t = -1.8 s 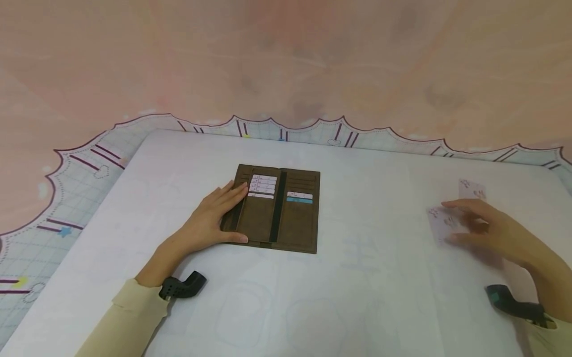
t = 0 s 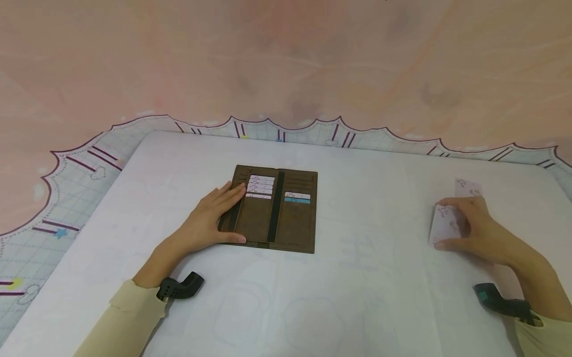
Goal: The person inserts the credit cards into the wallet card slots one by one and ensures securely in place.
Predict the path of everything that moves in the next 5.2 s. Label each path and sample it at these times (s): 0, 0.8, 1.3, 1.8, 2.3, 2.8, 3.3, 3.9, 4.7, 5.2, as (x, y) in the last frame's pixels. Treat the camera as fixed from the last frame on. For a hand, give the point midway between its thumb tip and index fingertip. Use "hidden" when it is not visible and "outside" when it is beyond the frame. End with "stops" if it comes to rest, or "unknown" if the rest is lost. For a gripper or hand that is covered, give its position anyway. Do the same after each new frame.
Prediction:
white card with pink print: (445, 225) (444, 210) (421, 192) (394, 177) (360, 164) (329, 159) (313, 165) (306, 172) (302, 175) (300, 176)
right hand: (431, 225) (438, 197) (417, 182) (387, 167) (358, 155) (328, 151) (313, 157) (304, 163) stops

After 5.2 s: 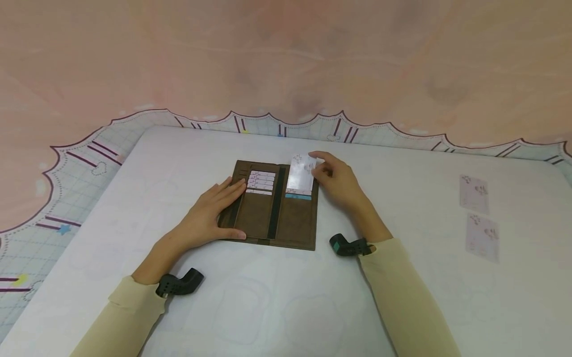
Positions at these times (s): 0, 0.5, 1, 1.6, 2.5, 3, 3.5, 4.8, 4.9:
white card with pink print: (301, 173) (301, 173) (300, 174) (299, 176) (299, 181) (298, 183) (298, 185) stops
right hand: (306, 163) (305, 164) (304, 165) (302, 168) (300, 174) (300, 175) (299, 178) stops

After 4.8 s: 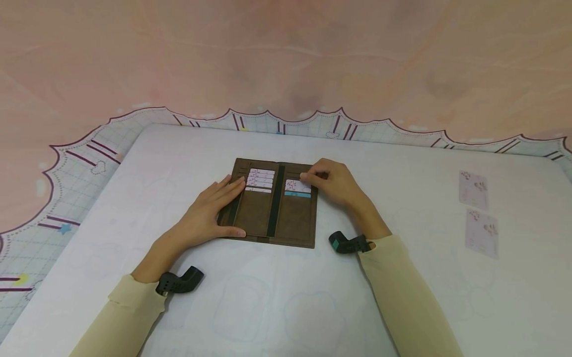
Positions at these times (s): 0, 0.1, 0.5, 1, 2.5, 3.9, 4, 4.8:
right hand: (297, 179) (297, 179) (296, 180) (295, 179) (299, 180) (480, 216) (481, 218) (474, 229)

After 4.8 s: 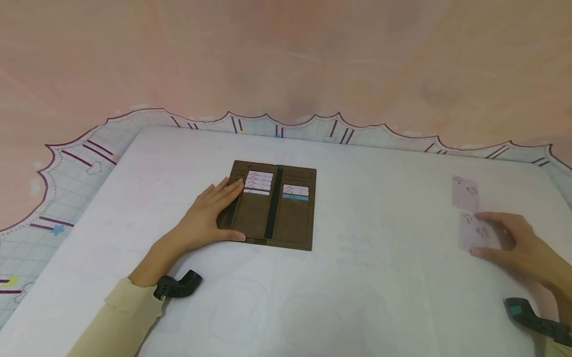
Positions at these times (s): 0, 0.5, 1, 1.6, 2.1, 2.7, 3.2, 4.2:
white card with pink print: (476, 234) (477, 233) (480, 231) (481, 228) (464, 200) (423, 181) (381, 168) (324, 156)
right hand: (467, 232) (467, 231) (468, 231) (474, 216) (460, 184) (421, 167) (379, 154) (324, 146)

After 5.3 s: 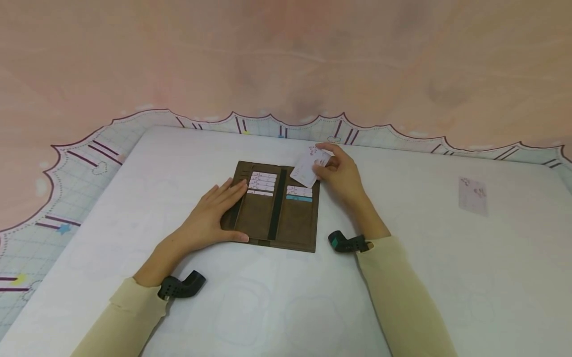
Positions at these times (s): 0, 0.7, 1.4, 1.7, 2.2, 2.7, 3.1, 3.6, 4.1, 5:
white card with pink print: (310, 166) (307, 168) (305, 170) (304, 170) (303, 171) (302, 170) (301, 171) stops
right hand: (309, 156) (309, 157) (306, 159) (305, 160) (303, 161) (302, 162) (300, 164) stops

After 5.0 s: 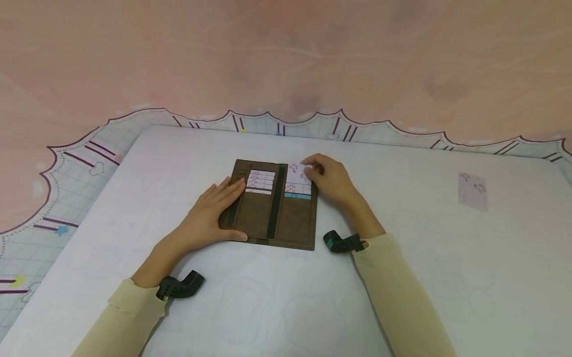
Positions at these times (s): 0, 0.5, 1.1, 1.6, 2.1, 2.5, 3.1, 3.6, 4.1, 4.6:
right hand: (298, 167) (299, 166) (298, 168) (298, 169) (297, 170) (297, 170) (297, 173) (296, 176) stops

